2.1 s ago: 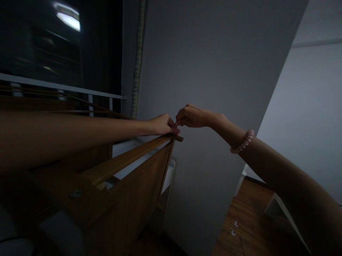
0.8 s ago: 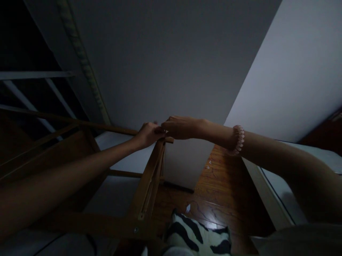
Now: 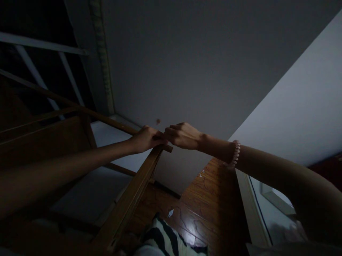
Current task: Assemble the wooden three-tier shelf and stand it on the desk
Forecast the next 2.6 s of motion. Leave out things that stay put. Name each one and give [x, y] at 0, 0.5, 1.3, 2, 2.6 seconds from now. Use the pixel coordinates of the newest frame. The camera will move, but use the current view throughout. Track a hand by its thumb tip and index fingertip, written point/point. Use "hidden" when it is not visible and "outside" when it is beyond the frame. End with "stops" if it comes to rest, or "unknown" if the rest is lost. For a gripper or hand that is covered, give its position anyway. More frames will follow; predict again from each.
wooden three-tier shelf: [75, 156] [67, 151] [59, 150] [63, 152] [56, 149]

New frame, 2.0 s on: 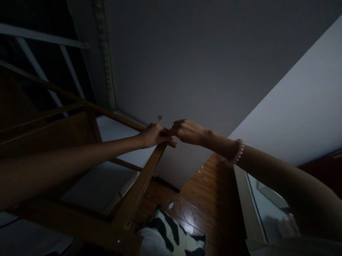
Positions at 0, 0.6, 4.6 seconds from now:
wooden three-tier shelf: [75, 146] [67, 143] [59, 151]

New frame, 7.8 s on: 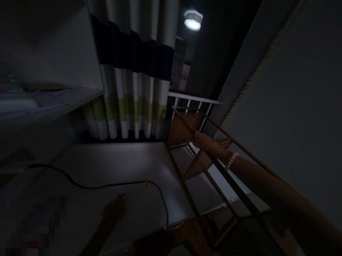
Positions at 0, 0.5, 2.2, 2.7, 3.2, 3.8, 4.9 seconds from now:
wooden three-tier shelf: [206, 162] hidden [201, 155] [199, 153] [199, 160] [200, 150] [211, 126]
left hand: [120, 204]/[123, 200] [168, 175]/[168, 177] unknown

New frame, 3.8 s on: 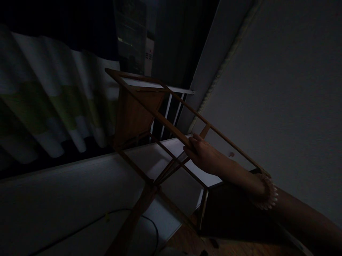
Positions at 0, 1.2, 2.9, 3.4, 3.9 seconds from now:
wooden three-tier shelf: [176, 160] [197, 144] [172, 138] [165, 143] [166, 143]
right hand: [185, 149]/[187, 151] [234, 134]/[232, 137] [212, 142]/[206, 141] [208, 141]/[202, 143] [203, 139]/[197, 143]

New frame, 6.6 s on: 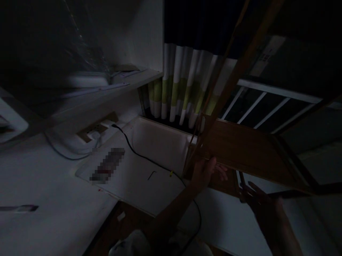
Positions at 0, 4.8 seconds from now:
wooden three-tier shelf: [246, 149] [279, 165]
left hand: [215, 158]/[224, 175] [239, 173]/[236, 172]
right hand: [286, 195]/[260, 187] outside

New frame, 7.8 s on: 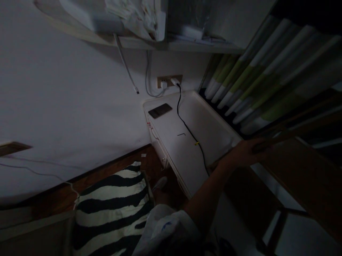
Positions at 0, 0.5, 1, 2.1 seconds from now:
wooden three-tier shelf: [294, 178] [330, 179] [281, 150] [278, 135]
left hand: [270, 154]/[274, 146] [257, 142]/[259, 140] [231, 117]/[230, 117] [223, 113]/[224, 108]

